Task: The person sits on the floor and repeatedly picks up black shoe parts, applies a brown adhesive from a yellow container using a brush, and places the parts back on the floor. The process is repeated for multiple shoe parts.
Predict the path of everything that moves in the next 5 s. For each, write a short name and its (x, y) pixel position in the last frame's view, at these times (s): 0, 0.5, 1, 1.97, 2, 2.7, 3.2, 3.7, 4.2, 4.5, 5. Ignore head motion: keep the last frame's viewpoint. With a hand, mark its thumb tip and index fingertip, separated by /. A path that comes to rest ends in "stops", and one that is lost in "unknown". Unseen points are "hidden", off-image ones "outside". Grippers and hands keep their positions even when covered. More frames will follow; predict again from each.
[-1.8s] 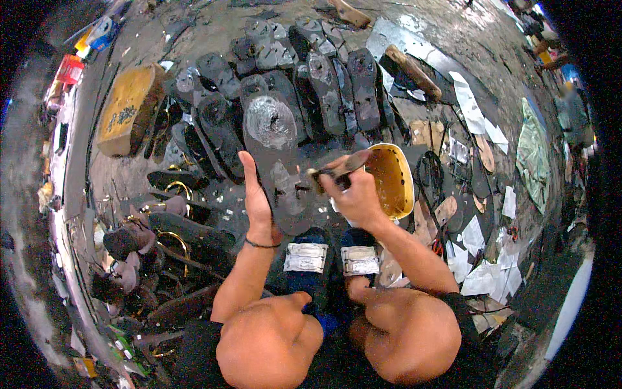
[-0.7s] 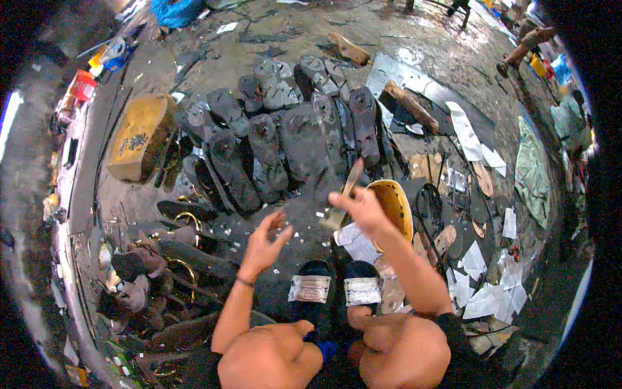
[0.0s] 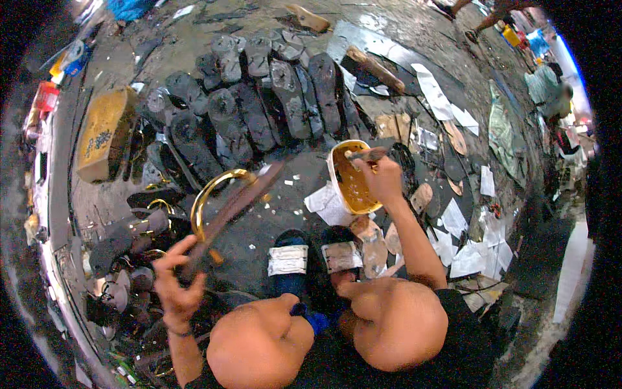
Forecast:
wooden-handled glue brush: (367, 156) (388, 209) (330, 155) (313, 169) (306, 176) (395, 200) (321, 154) (307, 169) (292, 172) (290, 185) (344, 178)
black sandal with gold strap: (231, 214) (291, 238) (275, 207) (276, 207) (269, 206) (250, 225) (232, 157) (235, 166) (252, 168) (254, 158) (219, 116)
left hand: (200, 271)/(186, 257) (294, 256)/(291, 233) (250, 181)/(267, 173) (243, 190)/(255, 181) (241, 190)/(255, 182) (230, 219)/(263, 217) (210, 163)/(253, 157) (203, 165)/(247, 155) (222, 166)/(255, 163) (237, 166)/(271, 171) (168, 112)/(186, 118)
right hand: (359, 162)/(366, 155) (381, 217)/(386, 209) (315, 164)/(318, 155) (296, 174)/(298, 168) (291, 180)/(291, 174) (372, 213)/(374, 210) (307, 160)/(309, 158) (292, 177)/(299, 171) (275, 182)/(278, 177) (266, 203)/(271, 191) (330, 183)/(332, 178)

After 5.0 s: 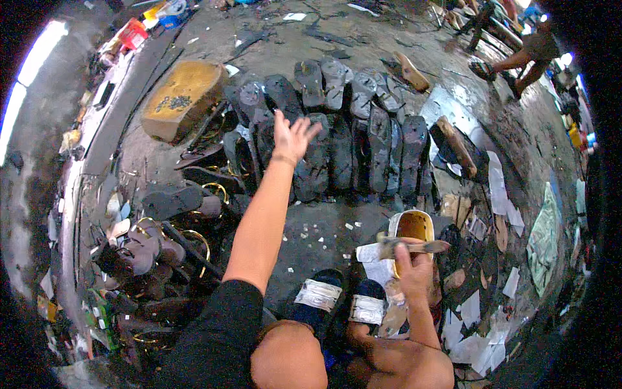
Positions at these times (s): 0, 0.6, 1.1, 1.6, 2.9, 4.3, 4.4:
wooden-handled glue brush: (412, 247) (436, 264) (430, 285) (391, 234) (361, 241) (452, 243) (437, 250)
black sandal with gold strap: (325, 140) (305, 88) stops
black sandal with dark strap: hidden hidden (303, 260) (327, 252) (325, 206) (356, 146) (356, 146)
black sandal with gold strap: hidden hidden hidden hidden hidden (213, 189) (208, 205)
left hand: (275, 110)/(287, 122) (202, 195)/(193, 163) (284, 289)/(281, 269) (317, 222)/(332, 223) (300, 194)/(328, 200) (253, 202)/(249, 187) (207, 206)/(202, 188)
right hand: (399, 246)/(401, 242) (426, 268)/(437, 266) (416, 294)/(425, 289) (373, 238)/(379, 229) (349, 242)/(351, 236) (440, 245)/(448, 240) (423, 253)/(431, 251)

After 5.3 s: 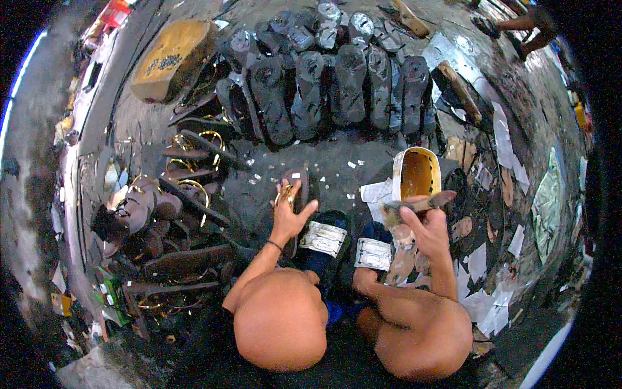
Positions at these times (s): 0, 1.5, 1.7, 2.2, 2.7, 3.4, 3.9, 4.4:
wooden-handled glue brush: (418, 205) (375, 156) (383, 152) (383, 155) (335, 193) (417, 186) (436, 173) (443, 220)
black sandal with gold strap: (294, 199) (317, 150) (311, 126) (321, 127) (335, 149) (300, 90) stops
black sandal with gold strap: hidden hidden hidden hidden hidden hidden (269, 186) (313, 194)
left hand: (314, 203)/(295, 182) (290, 148)/(331, 158) (284, 118)/(330, 127) (293, 116)/(337, 123) (318, 148)/(335, 156) (250, 148)/(242, 133) (250, 223)/(251, 205) (325, 222)/(315, 191)
right hand: (402, 211)/(405, 205) (364, 156)/(362, 153) (371, 154)/(375, 149) (369, 161)/(373, 156) (319, 207)/(322, 196) (406, 187)/(406, 183) (426, 177)/(436, 175) (428, 228)/(436, 224)

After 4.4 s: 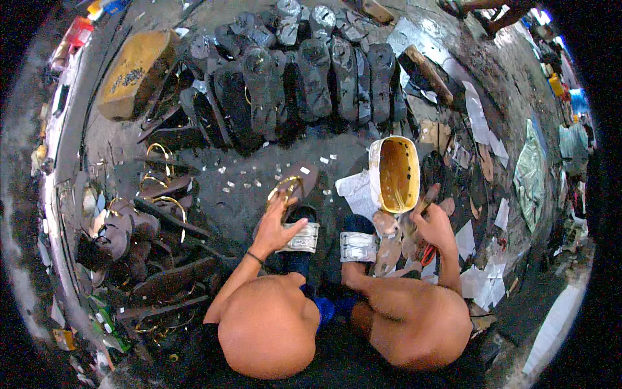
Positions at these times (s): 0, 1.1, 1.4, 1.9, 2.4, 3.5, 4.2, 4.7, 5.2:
wooden-handled glue brush: (425, 204) (376, 135) (372, 143) (378, 136) (366, 138) (386, 164) (445, 189) (456, 197) (441, 185)
black sandal with gold strap: (290, 194) (318, 175) (282, 214) (276, 121) (278, 120) (239, 97) (244, 33) stops
black sandal with gold strap: (160, 97) (160, 97) (160, 97) (160, 97) (160, 97) (160, 97) (160, 97) (157, 79) (159, 83)
left hand: (305, 221)/(292, 191) (299, 148)/(314, 148) (278, 199)/(308, 204) (264, 117)/(302, 124) (255, 118)/(294, 119) (220, 101)/(240, 91) (161, 128)/(154, 115) (171, 107)/(168, 100) (174, 104)/(170, 100)
right hand: (411, 214)/(419, 209) (358, 134)/(358, 129) (378, 138)/(366, 140) (358, 135)/(363, 134) (349, 141)/(353, 136) (372, 166)/(372, 162) (435, 188)/(434, 188) (443, 193)/(445, 195) (428, 182)/(428, 184)

